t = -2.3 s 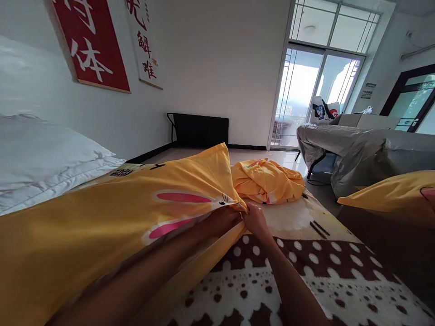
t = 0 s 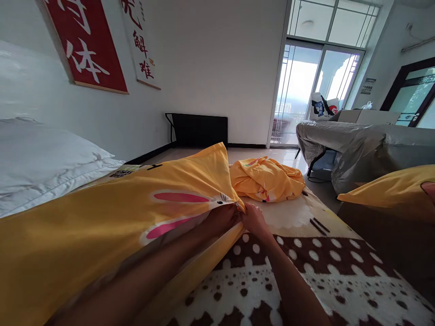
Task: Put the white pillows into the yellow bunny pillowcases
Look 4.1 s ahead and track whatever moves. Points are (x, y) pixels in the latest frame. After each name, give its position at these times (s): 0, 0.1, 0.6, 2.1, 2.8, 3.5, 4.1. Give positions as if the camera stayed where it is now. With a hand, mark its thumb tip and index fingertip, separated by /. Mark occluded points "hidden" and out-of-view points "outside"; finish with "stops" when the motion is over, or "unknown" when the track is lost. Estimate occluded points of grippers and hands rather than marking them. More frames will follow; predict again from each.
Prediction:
left hand: (238, 215)/(237, 215) (238, 215)/(237, 215) (238, 215)/(237, 216) (237, 215)/(237, 216) (239, 215)/(237, 216) (240, 217)/(239, 218) (236, 222)/(241, 224)

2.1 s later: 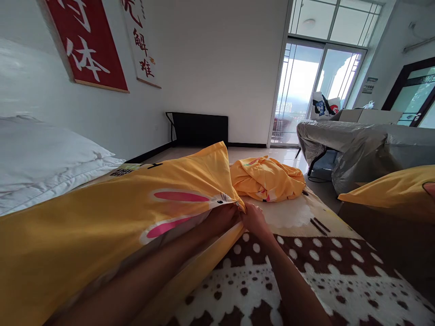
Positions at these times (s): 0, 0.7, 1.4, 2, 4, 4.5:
left hand: (238, 215)/(237, 216) (239, 215)/(238, 215) (241, 216)/(240, 217) (236, 221)/(242, 224) (243, 216)/(250, 218) (242, 218)/(246, 222)

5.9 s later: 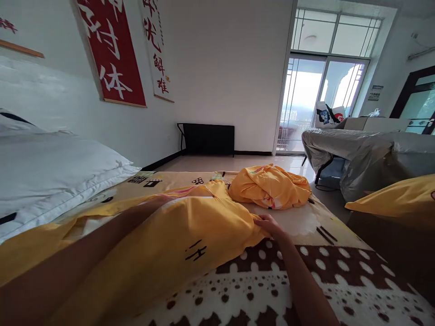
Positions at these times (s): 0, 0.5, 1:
yellow bunny pillowcase with white pillow inside: (153, 240) (150, 229) (221, 222)
right hand: (250, 221)/(254, 225) (219, 262)/(216, 266) unknown

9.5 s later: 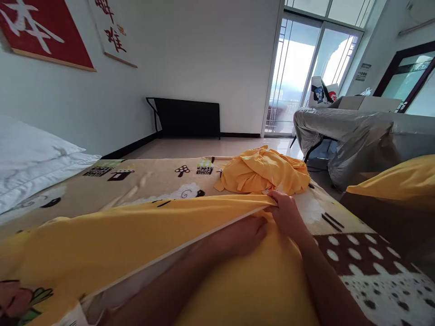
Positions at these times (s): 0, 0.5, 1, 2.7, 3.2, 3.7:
right hand: (271, 209)/(265, 207) (264, 210)/(256, 196) (271, 205)/(264, 204) (267, 207)/(259, 201) stops

